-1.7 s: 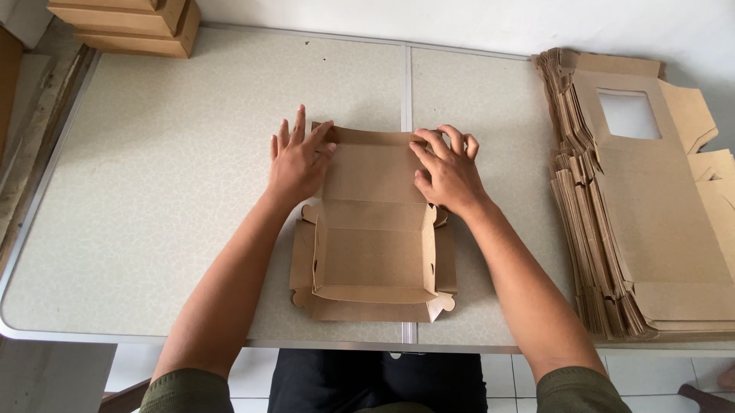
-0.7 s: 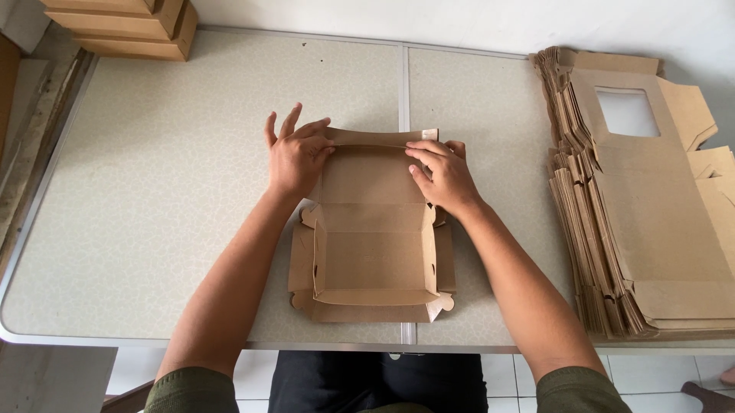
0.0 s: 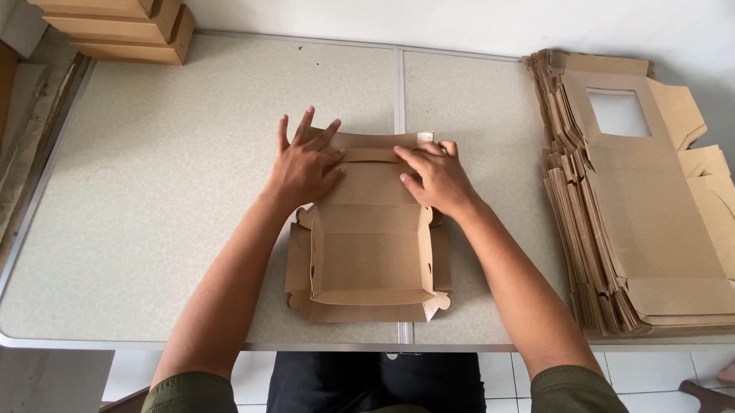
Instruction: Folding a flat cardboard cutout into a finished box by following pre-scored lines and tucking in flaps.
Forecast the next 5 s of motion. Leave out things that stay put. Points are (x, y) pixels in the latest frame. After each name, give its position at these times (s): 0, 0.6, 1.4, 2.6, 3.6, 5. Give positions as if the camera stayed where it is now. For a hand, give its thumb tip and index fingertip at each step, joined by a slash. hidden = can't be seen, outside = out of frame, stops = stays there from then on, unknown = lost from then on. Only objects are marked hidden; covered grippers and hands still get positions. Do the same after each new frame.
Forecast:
right hand: (405, 176)/(395, 150) (385, 173)/(374, 155) (423, 179)/(416, 147) (422, 189)/(433, 152) (429, 178)/(431, 160) (439, 173)/(430, 147)

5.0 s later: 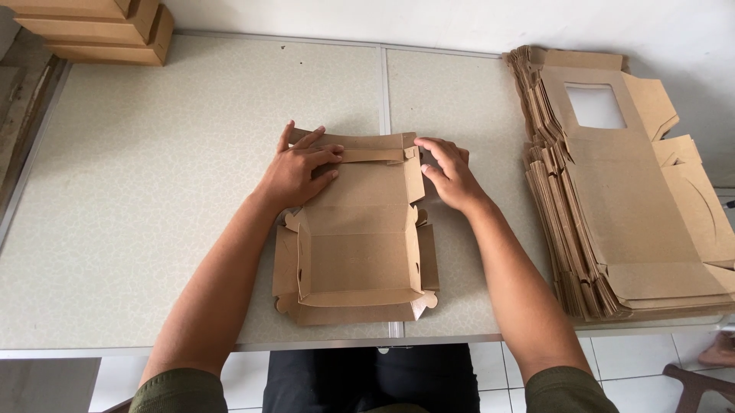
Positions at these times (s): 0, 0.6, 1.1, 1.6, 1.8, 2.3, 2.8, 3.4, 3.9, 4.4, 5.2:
left hand: (336, 174)/(340, 163) (337, 174)/(340, 162) (337, 173)/(341, 161) (335, 174)/(341, 162) (336, 173)/(340, 162) (274, 143)/(280, 142) (287, 153)/(294, 143) (312, 165)/(309, 159) (314, 164)/(312, 163) (308, 184)/(312, 164) (306, 194)/(306, 167)
right hand: (424, 169)/(415, 144) (405, 178)/(403, 154) (404, 180)/(392, 160) (391, 202)/(389, 168) (394, 193)/(388, 163) (394, 191)/(388, 163) (395, 190)/(389, 163) (394, 190)/(388, 163) (394, 191)/(388, 164) (394, 192)/(389, 163) (396, 176)/(397, 166)

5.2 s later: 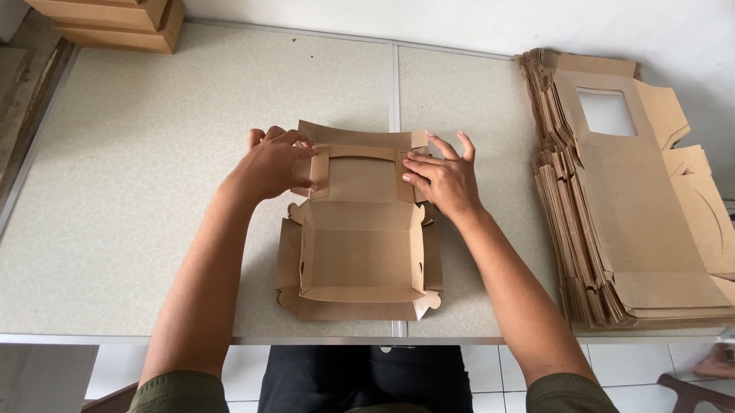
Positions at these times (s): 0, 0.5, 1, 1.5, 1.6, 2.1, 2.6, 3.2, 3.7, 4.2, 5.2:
left hand: (313, 189)/(315, 162) (315, 192)/(314, 175) (323, 170)/(313, 136) (376, 178)/(392, 157) (385, 174)/(396, 153) (410, 150)/(405, 146) (406, 148)/(406, 147) (414, 151)/(416, 155) (406, 155)/(410, 153) (406, 152)/(409, 153) (405, 155)/(405, 156)
right hand: (404, 175)/(405, 165) (405, 176)/(402, 175) (411, 181)/(416, 156) (424, 168)/(423, 155) (425, 166)/(423, 157) (423, 159)/(421, 156) (420, 158)/(419, 152) (417, 159)/(420, 151) (422, 161)/(422, 151) (421, 159)/(422, 151) (411, 171)/(415, 166)

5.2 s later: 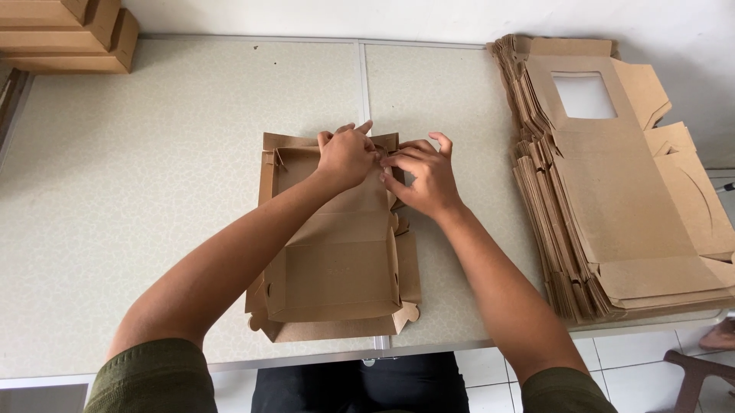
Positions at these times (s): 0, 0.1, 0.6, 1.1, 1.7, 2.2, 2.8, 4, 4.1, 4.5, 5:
left hand: (374, 156)/(375, 157) (374, 157)/(374, 158) (376, 158)/(378, 155) (368, 171)/(386, 160) (269, 172)/(263, 168) (276, 164)/(273, 158) (273, 156)/(277, 154) (274, 157)/(275, 160) (272, 157)/(273, 160) (273, 156)/(273, 161) (261, 157)/(266, 163)
right hand: (379, 173)/(383, 168) (380, 172)/(382, 167) (379, 175)/(381, 166) (392, 180)/(395, 165) (388, 172)/(388, 169) (309, 162)/(301, 146) (284, 160)/(273, 153) (278, 160)/(278, 162) (278, 161)/(277, 163) (277, 158)/(274, 153) (277, 159)/(270, 157)

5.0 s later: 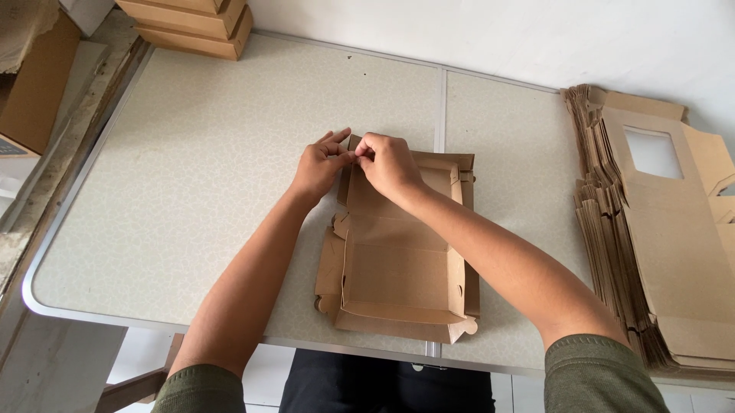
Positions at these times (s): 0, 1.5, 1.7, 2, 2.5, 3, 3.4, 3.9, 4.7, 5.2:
brown cardboard clamshell box: (404, 235) (402, 235) (402, 232) (402, 229) (404, 230) (401, 231) (407, 231) (397, 231) (394, 234) (387, 232)
left hand: (355, 155)/(356, 161) (357, 166)/(350, 169) (357, 164)/(354, 163) (363, 156)/(351, 162) (399, 206)/(380, 200) (402, 215)/(380, 215) (473, 279)/(433, 276) (435, 260)/(423, 267) (447, 259)/(440, 264) (432, 255)/(425, 263)
right hand: (362, 161)/(357, 157) (425, 168)/(422, 155) (455, 182)/(461, 179) (467, 203)/(468, 206) (462, 213)/(464, 211) (460, 203)/(465, 204) (456, 222)/(467, 206) (463, 237)/(470, 197) (449, 254)/(461, 252) (443, 244)/(454, 245)

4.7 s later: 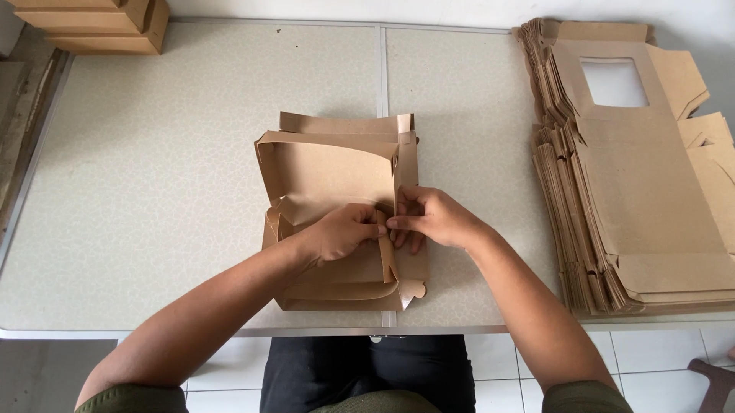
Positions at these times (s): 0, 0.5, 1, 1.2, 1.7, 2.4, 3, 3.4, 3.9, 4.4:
left hand: (392, 230)/(387, 236) (381, 228)/(375, 236) (379, 222)/(374, 231) (377, 225)/(373, 232) (371, 223)/(368, 232) (373, 221)/(371, 227) (380, 223)/(375, 224) (392, 231)/(381, 212) (323, 236)/(327, 238) (257, 205)/(269, 187)
right hand: (385, 225)/(398, 221) (381, 216)/(394, 215) (383, 218)/(385, 219) (382, 221)/(379, 212) (388, 208)/(378, 206) (382, 217)/(378, 210) (381, 213)/(378, 216) (384, 216)/(396, 203) (395, 208)/(403, 196) (390, 206)/(396, 194)

